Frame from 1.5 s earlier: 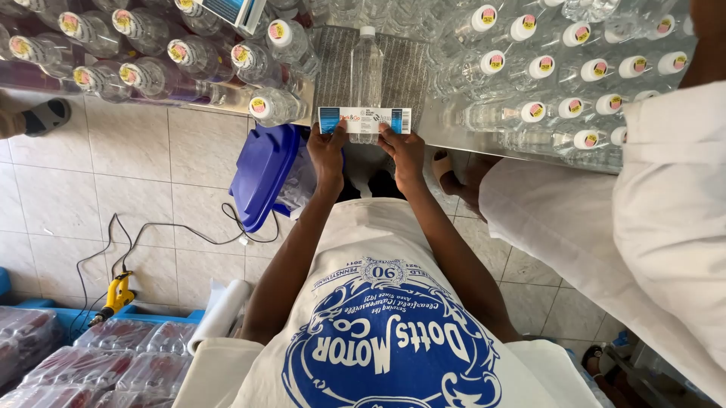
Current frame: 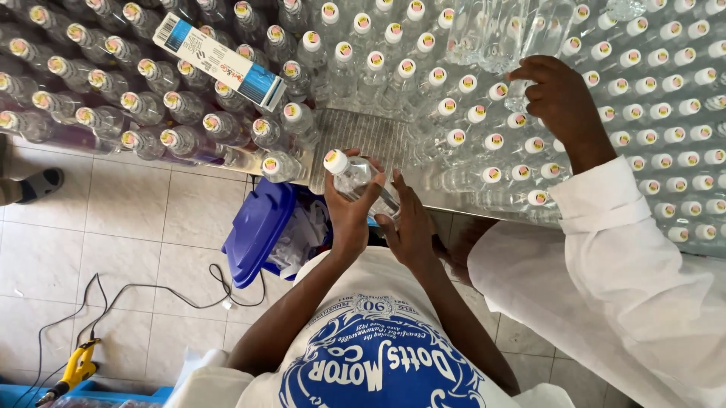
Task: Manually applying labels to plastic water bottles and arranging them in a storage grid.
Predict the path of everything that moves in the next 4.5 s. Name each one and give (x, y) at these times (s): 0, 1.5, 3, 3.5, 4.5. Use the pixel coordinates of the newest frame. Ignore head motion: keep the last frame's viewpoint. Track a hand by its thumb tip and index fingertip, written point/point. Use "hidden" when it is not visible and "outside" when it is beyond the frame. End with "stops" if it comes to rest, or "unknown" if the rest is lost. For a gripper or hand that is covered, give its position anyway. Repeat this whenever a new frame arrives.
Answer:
clear plastic water bottle: (363, 185) (415, 195) outside hidden hidden
left hand: (385, 179)/(358, 153) (395, 223)/(378, 178) (375, 193)/(353, 155) (376, 192)/(355, 155) (352, 202)/(348, 168)
right hand: (376, 217)/(396, 172) (402, 226)/(418, 156) outside outside (364, 120)/(371, 125)

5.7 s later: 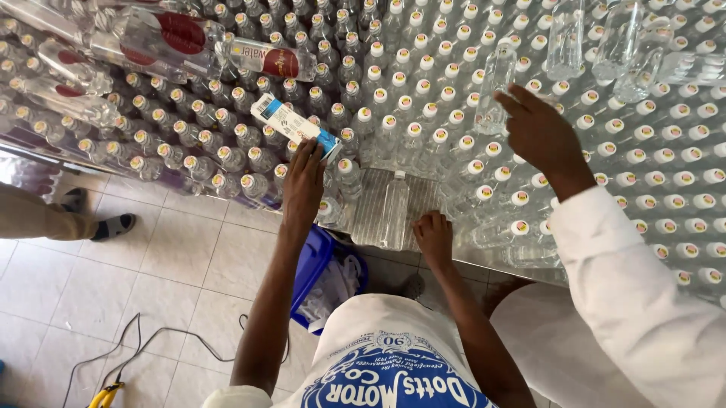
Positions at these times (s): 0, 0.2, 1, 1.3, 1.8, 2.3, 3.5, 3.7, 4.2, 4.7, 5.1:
blue and white label: (295, 127) (296, 126) (370, 163) (443, 203) (442, 239) (420, 233) (393, 254) (419, 243) (422, 234) (407, 216) (401, 223)
white label backing strip: hidden hidden hidden hidden hidden hidden (371, 256) (351, 286) hidden hidden hidden
left hand: (325, 160)/(321, 145) (323, 159)/(323, 149) (334, 170)/(330, 162) (407, 209)/(399, 195) (430, 233)/(426, 225) (411, 218)/(394, 191) (357, 248)/(372, 247) (332, 294)/(337, 296) (304, 299)/(310, 310) (414, 263)/(400, 229) (380, 241)/(381, 234)
right hand: (413, 220)/(420, 222) (413, 226)/(417, 217) (422, 225)/(419, 202) (427, 218)/(433, 204) (438, 233)/(443, 223) (467, 238)/(467, 224) (417, 250)/(416, 236) (457, 241)/(466, 232) (453, 240)/(463, 233) (407, 237)/(410, 223) (414, 259)/(405, 252)

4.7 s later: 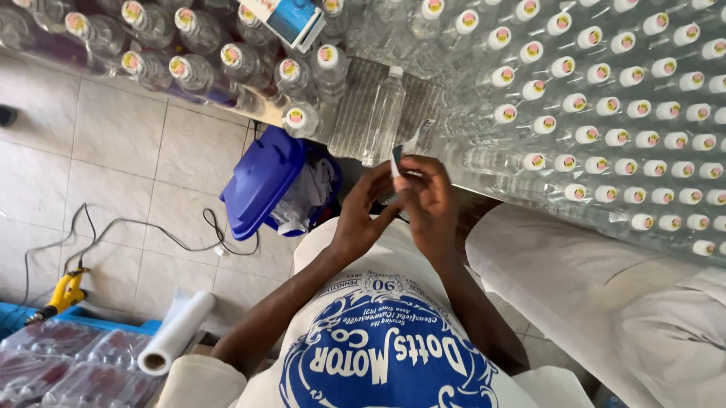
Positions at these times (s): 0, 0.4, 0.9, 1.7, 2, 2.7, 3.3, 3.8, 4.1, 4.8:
clear plastic water bottle: (385, 117) (385, 117) (385, 117) (385, 117) (385, 117) (393, 118) (370, 132) (383, 167) (419, 175) (474, 195)
blue and white label: (406, 152) (390, 149) (383, 148) (382, 152) (381, 153) (392, 145) (420, 142) (411, 185) (377, 159) (417, 187)
left hand: (404, 204)/(391, 162) (364, 168)/(365, 159) (364, 145)/(357, 140) (367, 145)/(362, 146) (366, 146)/(361, 147) (374, 149)/(367, 150) (366, 101)/(316, 89) (408, 154)/(372, 124) (451, 188)/(432, 136) (420, 184)/(421, 154)
right hand: (401, 178)/(408, 159) (402, 194)/(391, 183) (403, 155)/(405, 159) (399, 158)/(400, 159) (399, 159)/(399, 160) (394, 154)/(409, 151) (428, 169)/(481, 143) (400, 207)/(422, 147) (402, 217)/(442, 157) (430, 212)/(488, 160)

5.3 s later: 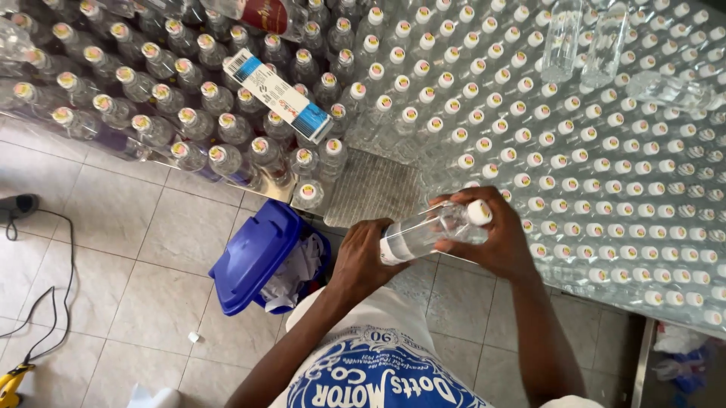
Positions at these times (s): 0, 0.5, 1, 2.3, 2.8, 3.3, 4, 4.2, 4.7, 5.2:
clear plastic water bottle: (433, 231) outside outside hidden hidden hidden hidden hidden hidden hidden
blue and white label: (394, 245) (412, 2) hidden hidden hidden hidden hidden hidden hidden hidden
clear plastic water bottle: hidden hidden hidden hidden hidden (527, 174) (372, 186) (370, 178) stops
left hand: (407, 263)/(391, 225) (375, 272)/(360, 245) (388, 294)/(368, 272) (366, 175)/(371, 168) (376, 211)/(384, 206) (386, 248)/(393, 239) (355, 245)/(349, 237) (341, 220)/(356, 214) (296, 129)/(304, 122) (297, 132)/(305, 122)
right hand: (436, 249)/(456, 199) outside (379, 5)/outside outside (450, 51)/(448, 48) (572, 154)/(571, 152) (381, 152)/(381, 158) (389, 177)/(395, 162) (384, 198)/(390, 201) (402, 206)/(400, 197)

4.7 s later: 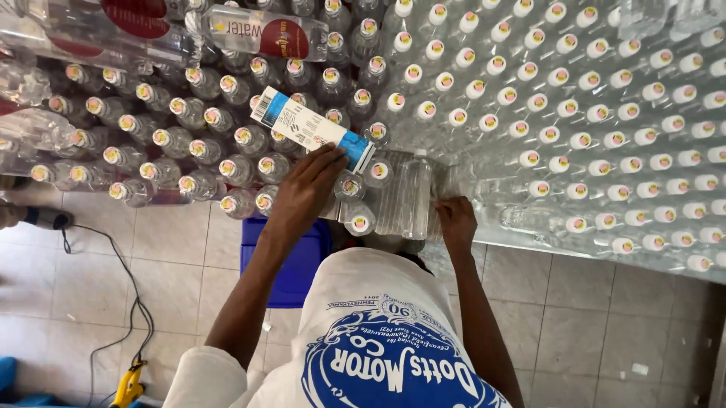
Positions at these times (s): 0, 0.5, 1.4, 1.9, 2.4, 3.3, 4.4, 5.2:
blue and white label: (312, 128) (316, 132) (386, 171) (552, 230) (537, 232) (555, 230) (607, 215) (484, 207)
white label backing strip: hidden hidden hidden hidden hidden (528, 229) (266, 170) (258, 149)
left hand: (341, 170)/(349, 161) (343, 173)/(349, 161) (376, 160)/(367, 149) (531, 221)/(523, 200) (516, 234)/(513, 217) (546, 252)/(554, 215) (200, 162)/(217, 187) (459, 230)/(451, 201)
right hand: (434, 201)/(440, 202) (455, 210)/(452, 200) outside (535, 234)/(574, 210) (552, 230)/(554, 227) (560, 236)/(567, 226) (634, 228)/(630, 240) (471, 247)/(474, 211)

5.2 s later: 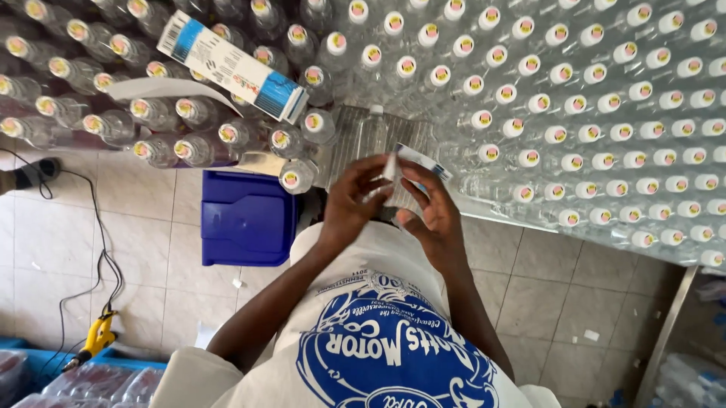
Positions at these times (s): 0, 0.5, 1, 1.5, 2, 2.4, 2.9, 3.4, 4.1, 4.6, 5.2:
clear plastic water bottle: (373, 138) (373, 138) (373, 138) (373, 138) (373, 138) (373, 138) (373, 138) (387, 151) (415, 183) (438, 189) (472, 217)
blue and white label: (413, 167) (385, 178) (373, 183) (370, 183) (370, 185) (370, 186) (368, 186) (381, 183) (450, 215) (452, 216) (382, 207)
left hand: (392, 191)/(384, 158) (356, 182)/(353, 177) (343, 175)/(342, 182) (340, 177)/(338, 184) (339, 180)/(337, 187) (339, 180)/(337, 187) (342, 181)/(338, 186) (346, 187)/(347, 192) (415, 140)/(372, 90) (443, 155)/(389, 104) (508, 233)/(512, 152)
right hand: (395, 209)/(404, 170) (410, 194)/(401, 196) (391, 188)/(390, 189) (389, 187)/(389, 186) (389, 188)/(389, 187) (389, 190)/(389, 187) (382, 190)/(383, 192) (390, 196)/(403, 179) (461, 228)/(513, 165) (423, 224)/(481, 175) (425, 241)/(487, 179)

